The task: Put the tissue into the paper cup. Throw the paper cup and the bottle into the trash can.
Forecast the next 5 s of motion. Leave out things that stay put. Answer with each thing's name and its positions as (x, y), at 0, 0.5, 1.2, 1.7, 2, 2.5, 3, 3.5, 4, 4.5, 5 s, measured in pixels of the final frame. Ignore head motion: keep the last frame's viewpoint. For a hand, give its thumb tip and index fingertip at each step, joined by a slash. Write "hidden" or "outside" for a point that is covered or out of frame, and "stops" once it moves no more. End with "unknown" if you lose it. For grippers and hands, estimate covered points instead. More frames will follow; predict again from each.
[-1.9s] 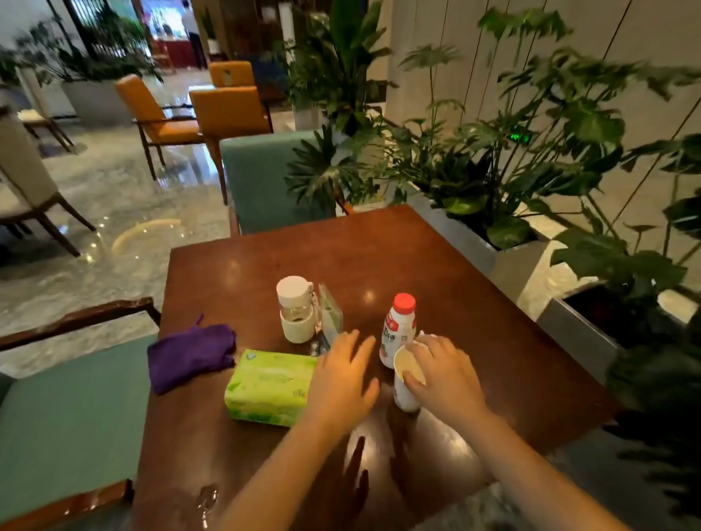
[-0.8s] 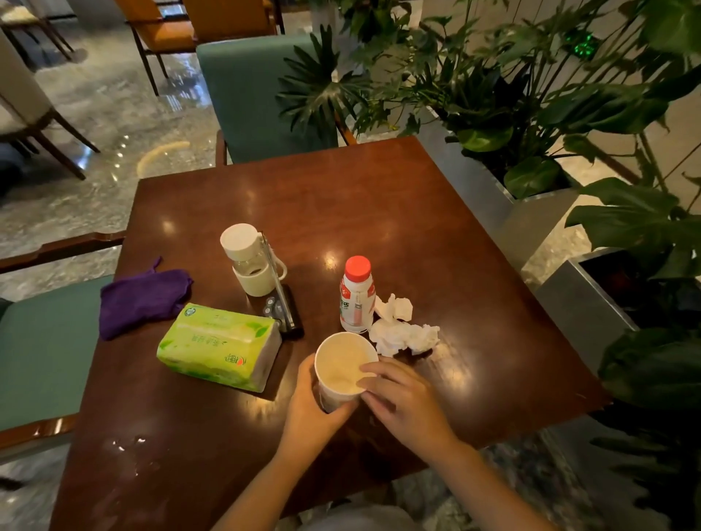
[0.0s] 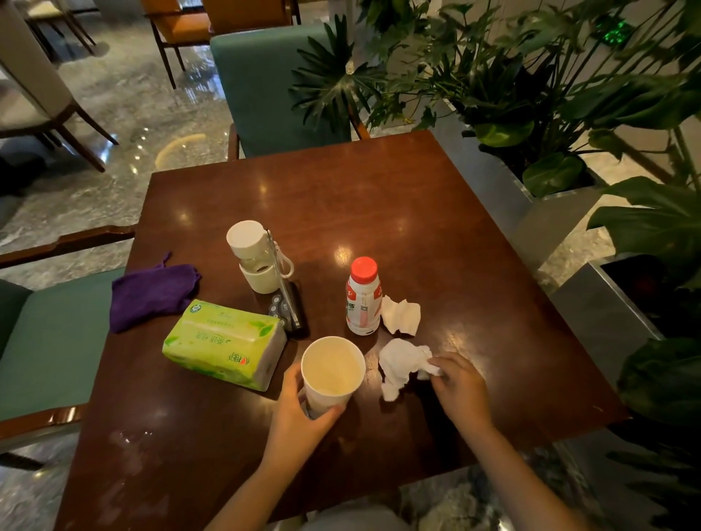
white paper cup: (331, 373) (331, 361) (318, 355) (310, 356) (331, 359) (317, 362) (319, 366) (322, 368) (315, 367) (302, 358) (293, 351)
large crumpled white tissue: (403, 363) (352, 338) (301, 355) (250, 369) (283, 377) (308, 375) (307, 371) hidden hidden hidden hidden
small crumpled white tissue: (401, 315) (401, 315) (401, 315) (401, 315) (401, 315) (393, 315) (401, 351) (330, 337) (310, 362) (301, 361) (291, 356)
left hand: (345, 407)/(312, 358) (353, 391)/(320, 341) (338, 384)/(305, 334) (335, 385)/(302, 336) (341, 397)/(313, 344) (333, 394)/(297, 346) (325, 404)/(294, 359) (333, 398)/(303, 353) (323, 404)/(296, 356) (312, 391)/(280, 350) (305, 383)/(269, 348)
right hand: (434, 374)/(430, 360) (407, 353)/(398, 334) (353, 350)/(358, 316) (317, 382)/(305, 350) (312, 393)/(312, 379) (399, 327)/(400, 297) (420, 364)/(412, 359) (356, 348)/(348, 330) (310, 401)/(296, 388) (365, 294)/(369, 254) (358, 303)/(350, 269)

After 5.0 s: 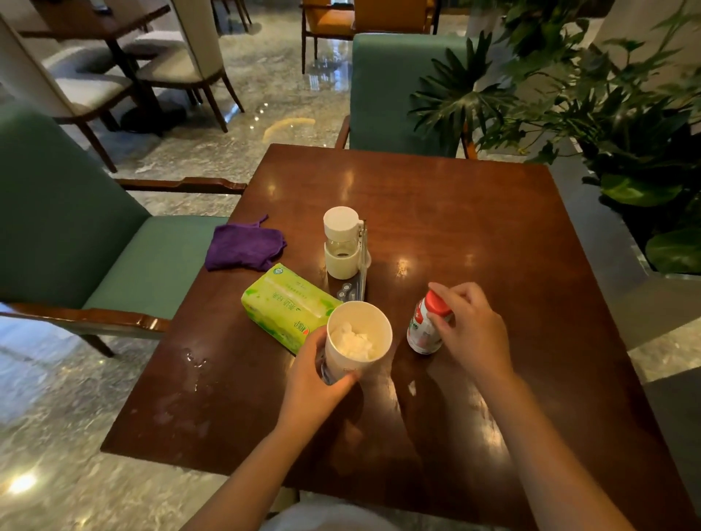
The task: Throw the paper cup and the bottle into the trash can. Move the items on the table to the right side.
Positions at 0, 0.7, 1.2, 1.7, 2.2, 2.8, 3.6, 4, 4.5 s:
white paper cup: (357, 339) (188, 340) outside (57, 378) (144, 388) (153, 393) hidden hidden hidden
small crumpled white tissue: (354, 343) (157, 349) outside (29, 375) hidden hidden hidden hidden hidden
white drink bottle with red cap: (428, 322) (251, 346) (52, 344) (109, 382) (185, 411) (201, 411) (201, 411) hidden hidden
left hand: (359, 373)/(339, 328) (202, 378)/(152, 338) outside (58, 398)/(40, 373) (145, 399)/(141, 387) (150, 413)/(154, 404) (14, 352)/(25, 340) (140, 358)/(146, 342) (287, 377)/(293, 351)
right hand: (432, 317)/(435, 282) (237, 342)/(228, 301) (6, 341)/outside (69, 369)/(78, 351) (156, 398)/(159, 390) (163, 400)/(174, 388) (38, 360)/(52, 346) (170, 380)/(180, 360) (332, 384)/(342, 366)

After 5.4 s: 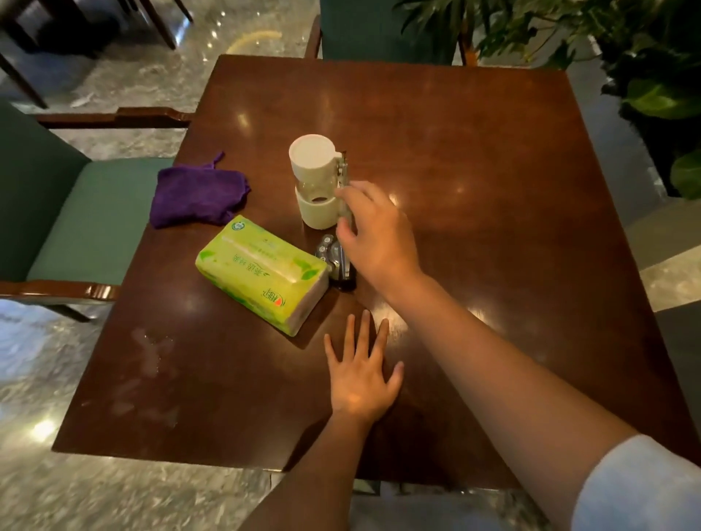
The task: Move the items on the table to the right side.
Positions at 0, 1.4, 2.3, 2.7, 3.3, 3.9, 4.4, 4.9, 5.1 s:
acrylic sign stand with black base: (342, 228) (618, 236) stops
green tissue pack: (263, 274) (263, 274) (263, 274) (257, 268) (307, 278) (587, 317) (593, 327) (600, 331) (600, 331)
right hand: (348, 219)/(340, 181) (697, 228)/(700, 202) (346, 282)/(364, 228) (268, 316)/(258, 253) (331, 294)/(335, 242) (587, 364)/(623, 314) (582, 375)/(588, 322) (495, 303)/(511, 263) (393, 235)/(397, 183)

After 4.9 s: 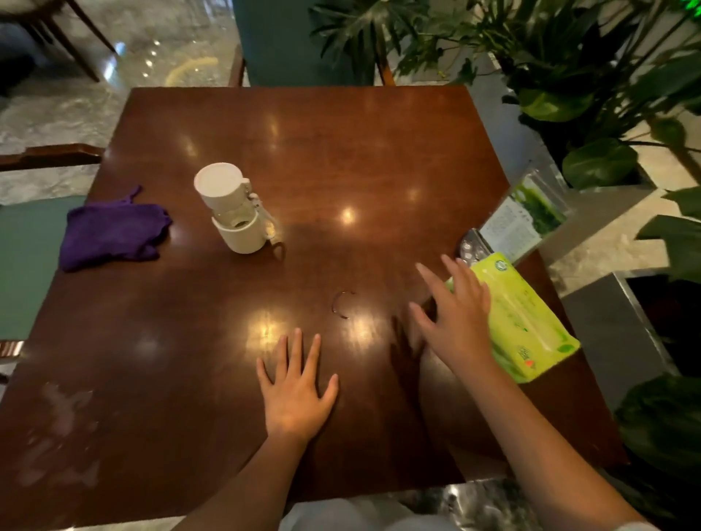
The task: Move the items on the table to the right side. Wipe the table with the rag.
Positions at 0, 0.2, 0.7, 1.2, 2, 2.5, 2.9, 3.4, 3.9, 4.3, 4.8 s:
glass bottle with white lid and sleeve: (232, 207) (232, 207) (231, 208) (257, 200) (424, 226) stops
purple rag: (113, 231) (113, 231) (113, 231) (113, 231) (113, 231) (113, 231) (113, 231) (108, 228) (134, 236) (171, 243) (354, 264)
left hand: (335, 373)/(315, 331) (334, 373)/(314, 333) (336, 376)/(315, 336) (334, 375)/(312, 335) (333, 375)/(313, 334) (334, 371)/(315, 331) (231, 327)/(223, 324) (68, 241)/(62, 228) (110, 251)/(105, 225) (150, 257)/(154, 247) (325, 276)/(334, 260)
right hand: (411, 304)/(419, 265) (306, 251)/(301, 202) (223, 207)/(192, 177) (258, 203)/(234, 168) (422, 228)/(420, 188) (387, 244)/(389, 212) (252, 300)/(255, 287) (109, 229)/(107, 205) (122, 244)/(125, 230) (170, 259)/(164, 246) (349, 283)/(352, 264)

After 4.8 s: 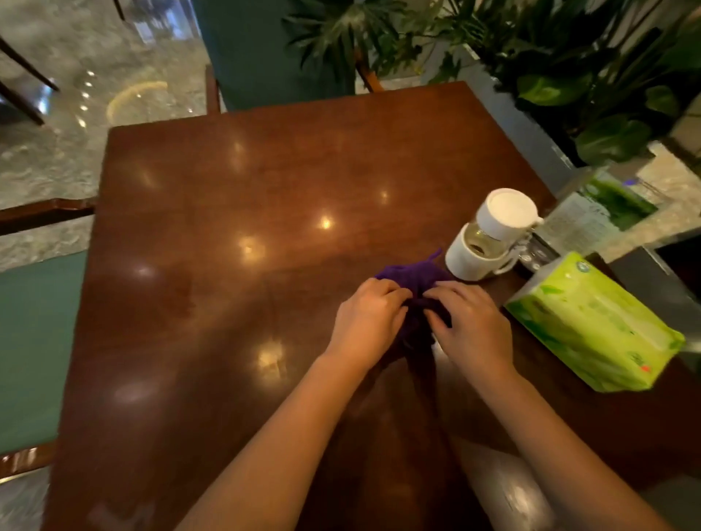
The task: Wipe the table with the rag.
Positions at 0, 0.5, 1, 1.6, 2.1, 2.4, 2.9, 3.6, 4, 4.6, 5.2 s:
purple rag: (416, 290) (417, 319) (430, 323) (263, 498) (331, 524) outside outside (222, 480) (121, 510) (117, 502) outside
left hand: (400, 313)/(405, 293) (283, 335)/(279, 297) (187, 363)/(182, 322) (185, 364)/(184, 323) (150, 387)/(172, 347) (152, 387)/(172, 347) (152, 386)/(172, 346) (151, 386)/(172, 346) (153, 383)/(172, 345) outside/(90, 478) outside
right hand: (428, 315)/(427, 294) (407, 340)/(390, 301) (392, 321)/(398, 285) (200, 517)/(208, 465) (276, 498)/(315, 456) outside/(168, 510) outside (163, 467)/(198, 424) (43, 520)/(69, 464) outside/(91, 503) outside

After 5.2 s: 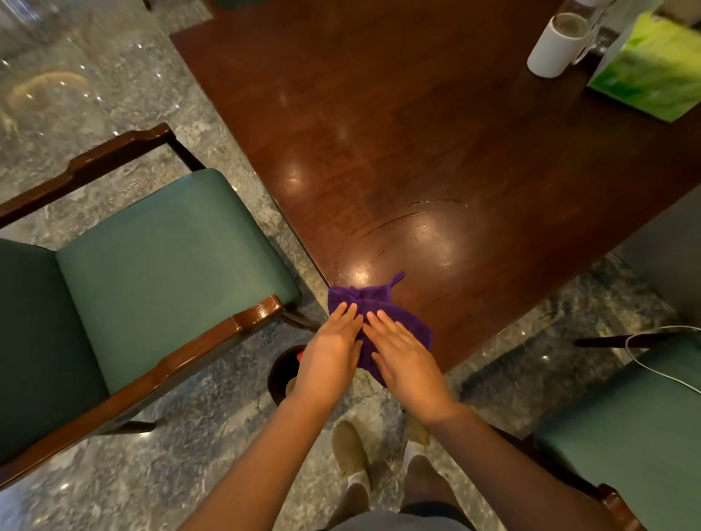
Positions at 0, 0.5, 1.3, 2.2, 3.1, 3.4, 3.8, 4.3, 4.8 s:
purple rag: (375, 323) (465, 271) (367, 212) (377, 320) (321, 153) (410, 179) (443, 211) (459, 304) (457, 315)
left hand: (359, 335)/(361, 307) (462, 287)/(464, 277) (360, 231)/(343, 207) (378, 346)/(372, 321) (326, 177)/(318, 154) (411, 199)/(404, 184) (437, 239)/(431, 206) (462, 346)/(448, 309) (458, 342)/(450, 311)
right hand: (372, 351)/(365, 323) (471, 304)/(471, 277) (372, 241)/(358, 211) (398, 342)/(380, 320) (354, 173)/(332, 151) (436, 193)/(416, 177) (462, 238)/(443, 211) (487, 329)/(462, 304) (488, 331)/(467, 311)

